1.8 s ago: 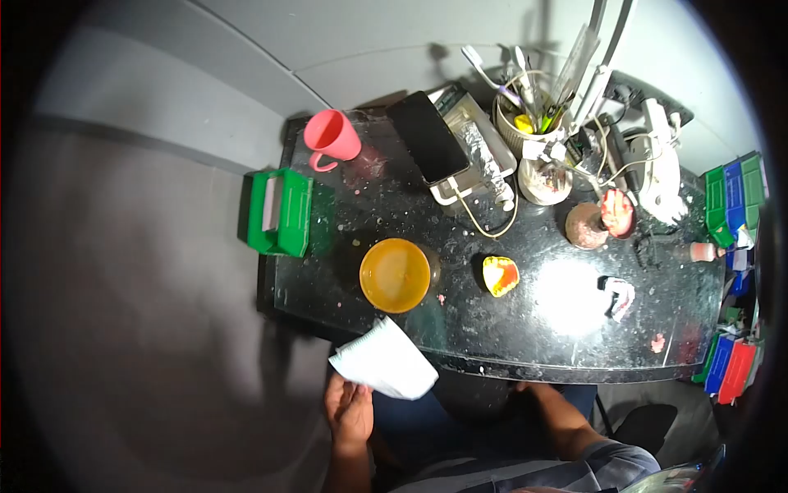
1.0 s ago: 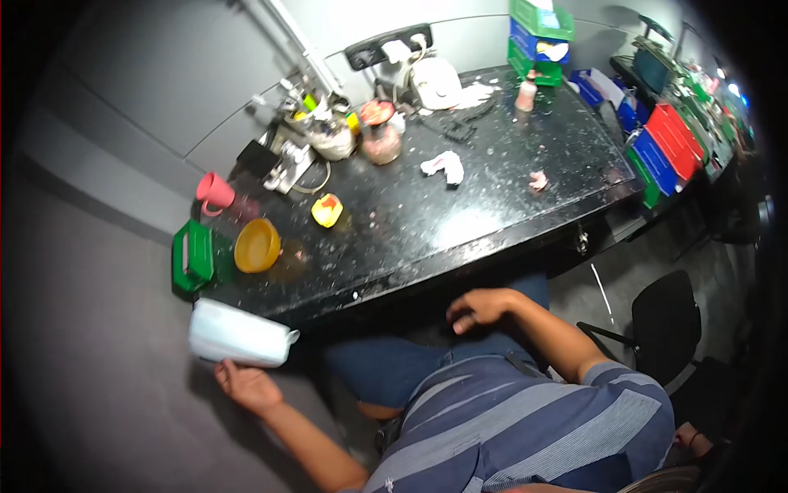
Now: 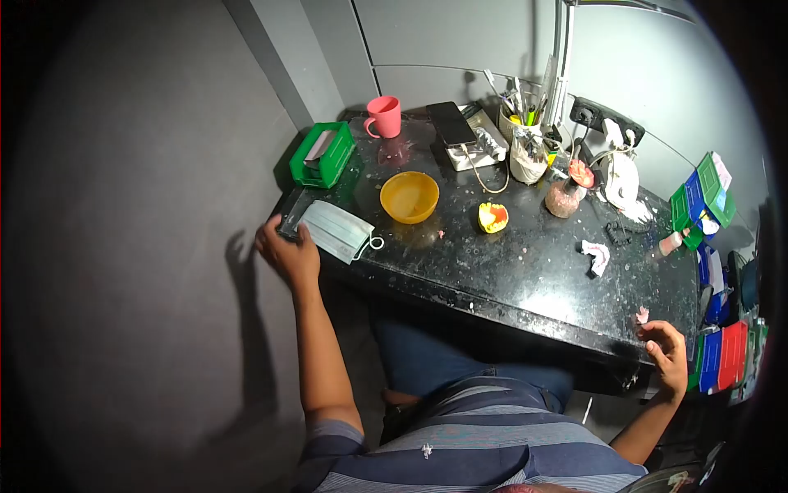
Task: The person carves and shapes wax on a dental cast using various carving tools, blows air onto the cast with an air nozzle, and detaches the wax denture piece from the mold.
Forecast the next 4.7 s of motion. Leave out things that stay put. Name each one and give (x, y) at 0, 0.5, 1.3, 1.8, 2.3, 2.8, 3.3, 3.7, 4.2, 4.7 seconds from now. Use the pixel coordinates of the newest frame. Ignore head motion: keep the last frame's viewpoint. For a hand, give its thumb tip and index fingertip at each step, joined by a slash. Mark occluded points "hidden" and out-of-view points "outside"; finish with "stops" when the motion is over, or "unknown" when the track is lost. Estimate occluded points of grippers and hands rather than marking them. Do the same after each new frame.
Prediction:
yellow dental cast with wax denture: (492, 218) (492, 218) (492, 218) (492, 218) (492, 218) (492, 218) (499, 222) (547, 210) (535, 196) (537, 184)
left hand: (298, 223)/(280, 215) (305, 139)/(302, 131) (321, 155)/(312, 137) (281, 146)/(286, 150) (558, 262)/(570, 262) (567, 235)/(570, 231) (513, 235)/(505, 196) (567, 228)/(558, 207) (531, 173)/(543, 181) (525, 173)/(534, 159)
right hand: (645, 342)/(646, 328) (639, 340)/(642, 329) (609, 325)/(617, 318) (644, 337)/(661, 321) (594, 276)/(615, 241) (600, 271)/(620, 245) (635, 305)/(645, 296) (658, 320)/(662, 312) (554, 115)/(556, 107) (547, 94)/(546, 92)

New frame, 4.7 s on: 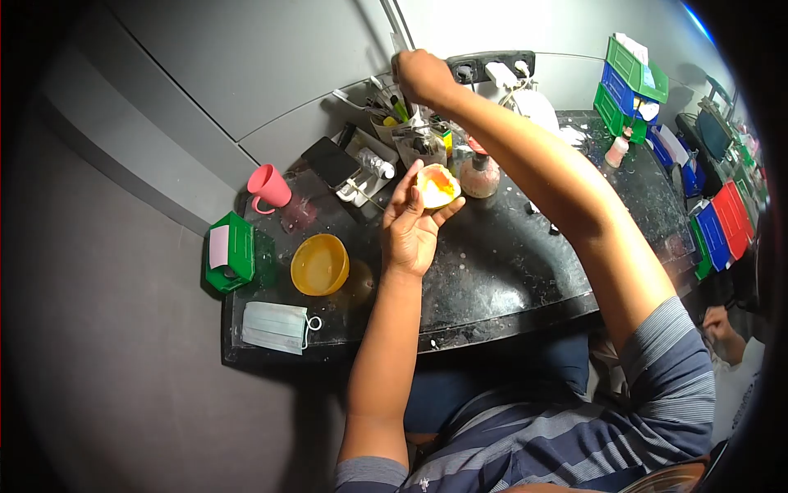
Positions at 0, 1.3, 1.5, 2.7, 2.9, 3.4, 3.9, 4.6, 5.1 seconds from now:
yellow dental cast with wax denture: (436, 186) (439, 204) (429, 207) (535, 336) (536, 338) (456, 305) (452, 217) (458, 212) (447, 199)
wooden-handled wax carver: (404, 89) (537, 250) stops
left hand: (414, 185)/(420, 159) (406, 197)/(434, 175) (392, 196)/(434, 182) (488, 346)/(545, 294) (489, 352)/(543, 296) (435, 281)/(476, 282) (436, 190)/(469, 201) (441, 189)/(471, 200) (424, 181)/(451, 188)
right hand: (407, 76)/(407, 74) (617, 336)/(632, 337) (618, 331)/(636, 325) (554, 331)/(574, 313) unknown

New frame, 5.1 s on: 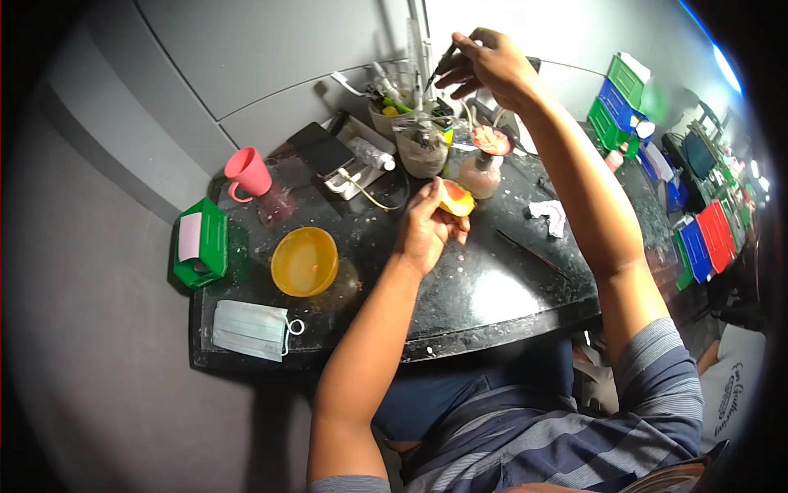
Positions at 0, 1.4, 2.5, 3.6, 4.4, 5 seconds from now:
yellow dental cast with wax denture: (454, 197) (483, 225) (478, 224) (485, 231) stops
flat metal scalpel: (441, 64) (539, 256) (532, 269) (544, 271) stops
left hand: (432, 176)/(457, 186) (507, 253)/(477, 203) (500, 242)/(476, 204) (509, 266)/(477, 210) (506, 251)/(471, 205) (503, 246)/(474, 205)
right hand: (451, 31)/(451, 47) (512, 242)/(502, 207) (501, 245)/(498, 216) (507, 249)/(507, 220) (512, 249)/(505, 223) (514, 250)/(506, 224)

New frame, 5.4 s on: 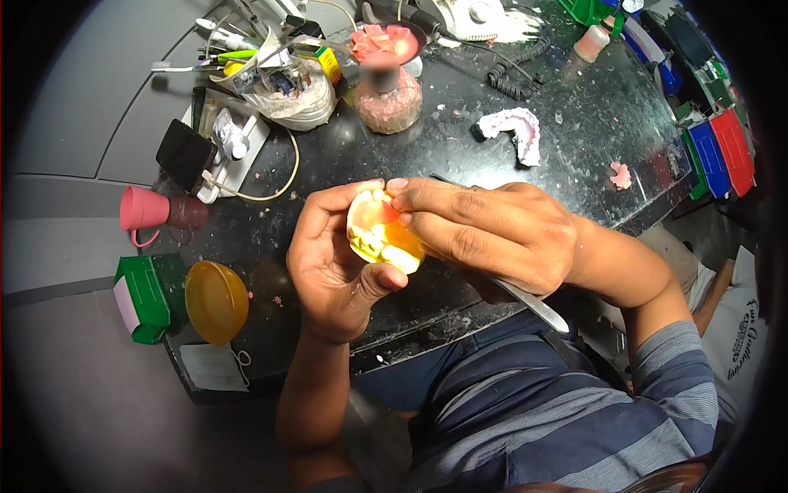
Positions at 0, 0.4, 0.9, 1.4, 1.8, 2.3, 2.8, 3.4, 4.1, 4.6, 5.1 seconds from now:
yellow dental cast with wax denture: (383, 230) (390, 224) (365, 231) (368, 238) (368, 238) (368, 238) (366, 235) (357, 232) (358, 232) (362, 227) (371, 224)
flat metal scalpel: (495, 280) (492, 265) (483, 160) (476, 172) (473, 173) (474, 172) (463, 157) (462, 164) (465, 167) (479, 191) (479, 259)
left hand: (405, 277)/(362, 178) (423, 265)/(368, 171) (343, 238)/(357, 175) (365, 253)/(360, 190) (360, 250)/(359, 192) (340, 236)/(360, 194) (315, 229)/(362, 193) (292, 219)/(358, 192) (302, 225)/(355, 192) (317, 223)/(356, 190) (330, 252)/(356, 192)
right hand: (445, 242)/(419, 211) (448, 241)/(419, 197) (425, 180)/(416, 168) (426, 195)/(409, 191) (426, 195)/(410, 192) (421, 198)/(409, 192) (416, 181)/(405, 183) (412, 185)/(401, 182) (414, 186)/(399, 181) (418, 197)/(409, 184) (423, 225)/(406, 194)

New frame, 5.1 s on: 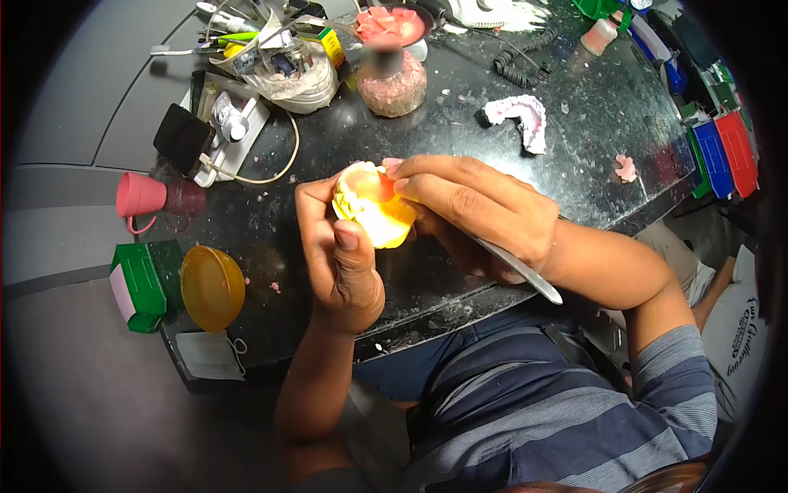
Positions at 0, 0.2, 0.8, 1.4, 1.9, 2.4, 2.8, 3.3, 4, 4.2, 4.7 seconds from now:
yellow dental cast with wax denture: (373, 205) (373, 204) (380, 198) (373, 199) (380, 208) (383, 210) (392, 208) (386, 211) stops
flat metal scalpel: (485, 244) (486, 249) (480, 258) (484, 249) (493, 265) (489, 265) (508, 232) (503, 268) (498, 273) (499, 269) (496, 262)
left hand: (330, 232)/(358, 172) (337, 235)/(360, 172) (357, 212)/(359, 168) (388, 247)/(347, 150) (424, 268)/(344, 155) (424, 267)/(344, 158) (437, 261)/(351, 161) (430, 274)/(338, 167) (436, 274)/(338, 167) (421, 273)/(337, 162) (415, 266)/(341, 158)
right hand: (428, 208)/(411, 174) (426, 203)/(410, 174) (427, 216)/(416, 171) (429, 206)/(410, 171) (434, 227)/(406, 191) (437, 225)/(411, 189) (444, 189)/(430, 154) (444, 240)/(411, 199) (438, 230)/(419, 192) (441, 225)/(418, 188) (440, 219)/(418, 183)

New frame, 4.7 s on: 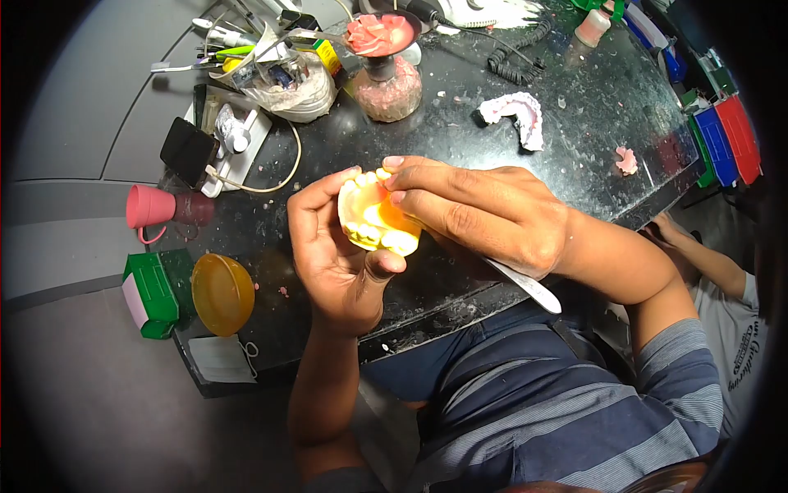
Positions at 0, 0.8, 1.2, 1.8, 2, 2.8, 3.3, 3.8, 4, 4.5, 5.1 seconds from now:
yellow dental cast with wax denture: (377, 213) (389, 203) (382, 206) (371, 211) (372, 211) (375, 215) (376, 214) (377, 203) (380, 202) (377, 203) (370, 205)
flat metal scalpel: (490, 261) (479, 229) (498, 219) (475, 262) (473, 261) (489, 276) (492, 258) (518, 143) (531, 151) (502, 209) (491, 249)
left hand: (406, 268)/(337, 166) (434, 239)/(359, 167) (422, 245)/(342, 175) (430, 256)/(337, 186) (430, 256)/(338, 188) (426, 262)/(340, 187) (405, 256)/(340, 183) (416, 247)/(340, 173) (428, 248)/(339, 178) (431, 246)/(334, 186) (429, 248)/(333, 192)
right hand: (434, 220)/(409, 187) (437, 206)/(415, 167) (424, 190)/(416, 155) (410, 228)/(403, 189) (407, 235)/(403, 194) (416, 234)/(408, 200) (419, 218)/(411, 192) (470, 130)/(447, 98) (505, 159)/(445, 108) (426, 213)/(416, 172) (423, 232)/(403, 193)

